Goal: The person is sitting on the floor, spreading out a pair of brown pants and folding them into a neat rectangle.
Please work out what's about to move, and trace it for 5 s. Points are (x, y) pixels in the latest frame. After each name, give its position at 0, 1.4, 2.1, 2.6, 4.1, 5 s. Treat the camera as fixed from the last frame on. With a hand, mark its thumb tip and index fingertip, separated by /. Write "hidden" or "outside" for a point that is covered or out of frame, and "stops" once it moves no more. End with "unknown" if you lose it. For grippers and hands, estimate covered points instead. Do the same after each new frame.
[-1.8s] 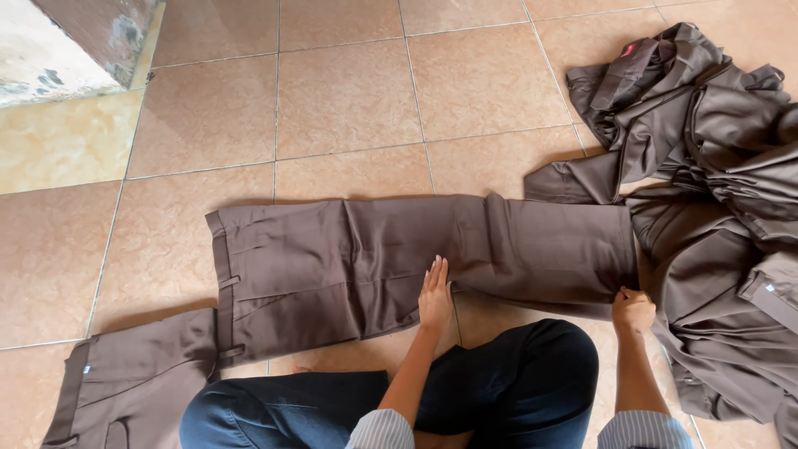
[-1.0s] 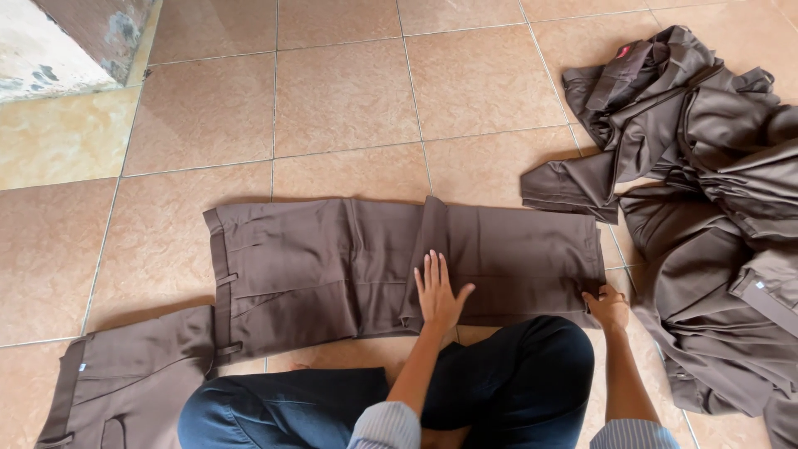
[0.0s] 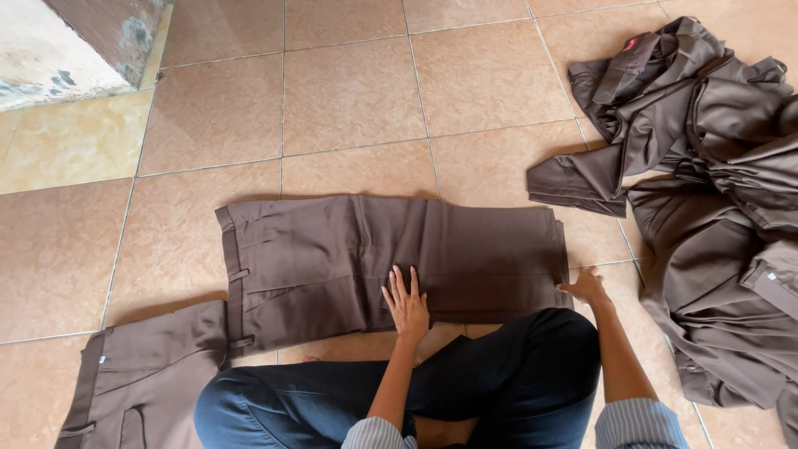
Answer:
brown pants: (393, 264) (371, 266) (420, 260) (432, 257) (448, 242) (454, 249)
left hand: (424, 294)/(412, 267) (507, 282)/(502, 247) (417, 304)/(423, 279) (400, 289)/(374, 262) (334, 278)/(305, 260) (329, 283)/(280, 282)
right hand: (554, 288)/(586, 270) (498, 246)/(499, 239) (647, 263)/(655, 275) (661, 263)/(669, 253) (584, 250)/(609, 234) (554, 217)/(564, 203)

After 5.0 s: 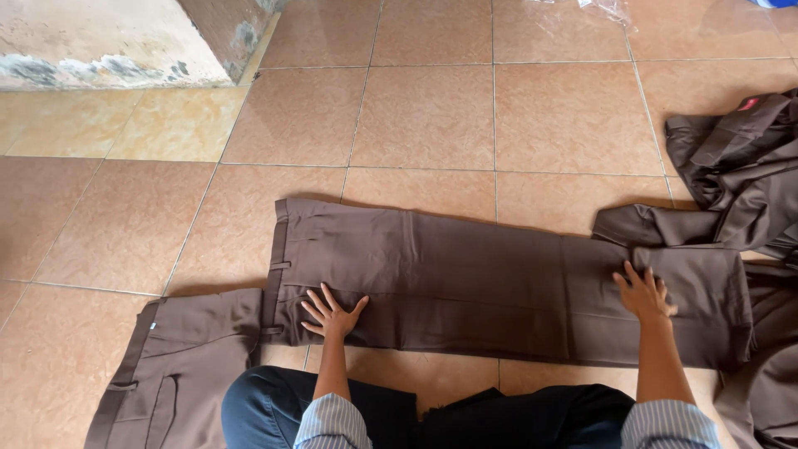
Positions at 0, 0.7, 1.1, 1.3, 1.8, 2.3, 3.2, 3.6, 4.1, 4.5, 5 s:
brown pants: (499, 287) (493, 289) (488, 292) (486, 287) (486, 288) (474, 289) (478, 288) (481, 285) (476, 288) (485, 288) (490, 288)
left hand: (367, 298)/(321, 287) (427, 287)/(395, 260) (440, 311)/(422, 284) (460, 329)/(444, 299) (418, 322)/(384, 301) (413, 324)/(385, 304) (432, 330)/(407, 309) stops
right hand: (619, 273)/(633, 259) (505, 292)/(515, 266) (501, 294)/(517, 270) (462, 311)/(473, 286) (500, 318)/(510, 286) (620, 303)/(628, 285) (706, 322)/(732, 316) (590, 323)/(595, 292) (728, 333)/(749, 326) (776, 321)/(784, 320) (788, 334)/outside

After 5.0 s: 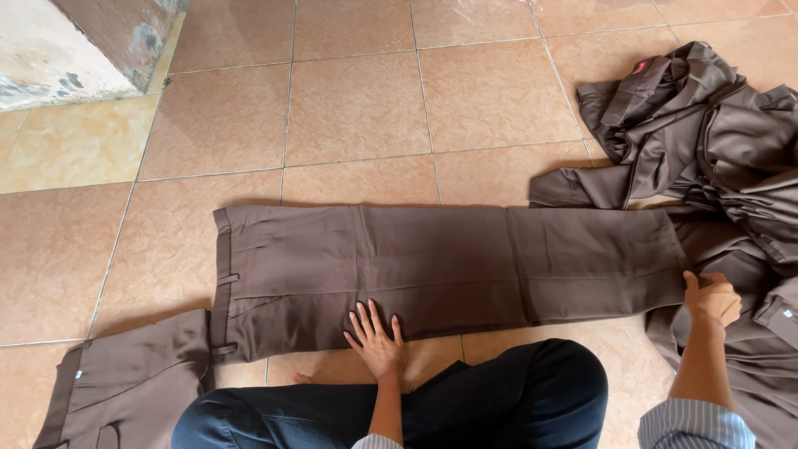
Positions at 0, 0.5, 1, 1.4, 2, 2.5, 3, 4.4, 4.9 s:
brown pants: (443, 272) (443, 271) (446, 270) (445, 270) (443, 271) (403, 272) (402, 272) (393, 272) (393, 280)
left hand: (395, 317)/(368, 300) (396, 317)/(369, 301) (399, 317)/(372, 301) (399, 317)/(371, 301) (400, 318)/(373, 301) (402, 315)/(376, 299) (451, 289)/(450, 280) (472, 312)/(462, 284) (474, 305)/(479, 289)
right hand: (691, 273)/(704, 279) (669, 278)/(696, 269) (680, 272)/(698, 278) (686, 253)/(702, 270) (676, 247)/(673, 260) (532, 249)/(533, 242) (507, 263)/(503, 257) (547, 259)/(564, 260) (487, 241)/(497, 238)

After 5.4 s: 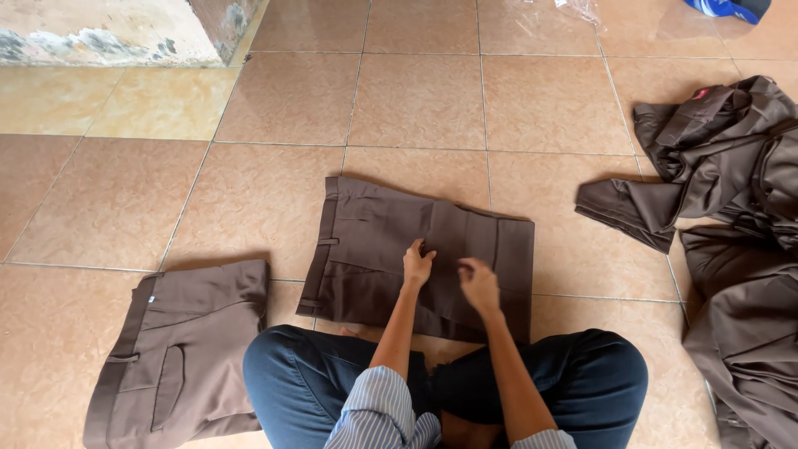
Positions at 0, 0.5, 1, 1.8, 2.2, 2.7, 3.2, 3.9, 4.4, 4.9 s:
brown pants: (421, 264) (423, 262) (431, 260) (445, 271) (443, 274) (458, 237) (458, 285) (459, 282) (459, 283) (428, 254)
left hand: (436, 256)/(423, 238) (456, 278)/(426, 245) (471, 289)/(453, 259) (420, 230)/(410, 246) (406, 264)/(385, 258) (404, 239)/(406, 233) (392, 251)/(403, 259) (439, 282)/(408, 268) (427, 274)/(408, 270) (391, 235)/(374, 220)
right hand: (462, 272)/(464, 263) (521, 281)/(533, 283) (530, 266)/(549, 265) (417, 269)/(423, 261) (486, 275)/(505, 264) (526, 259)/(519, 249) (530, 288)/(517, 287) (497, 285)/(516, 282) (496, 287)/(512, 281) (469, 251)/(486, 229)

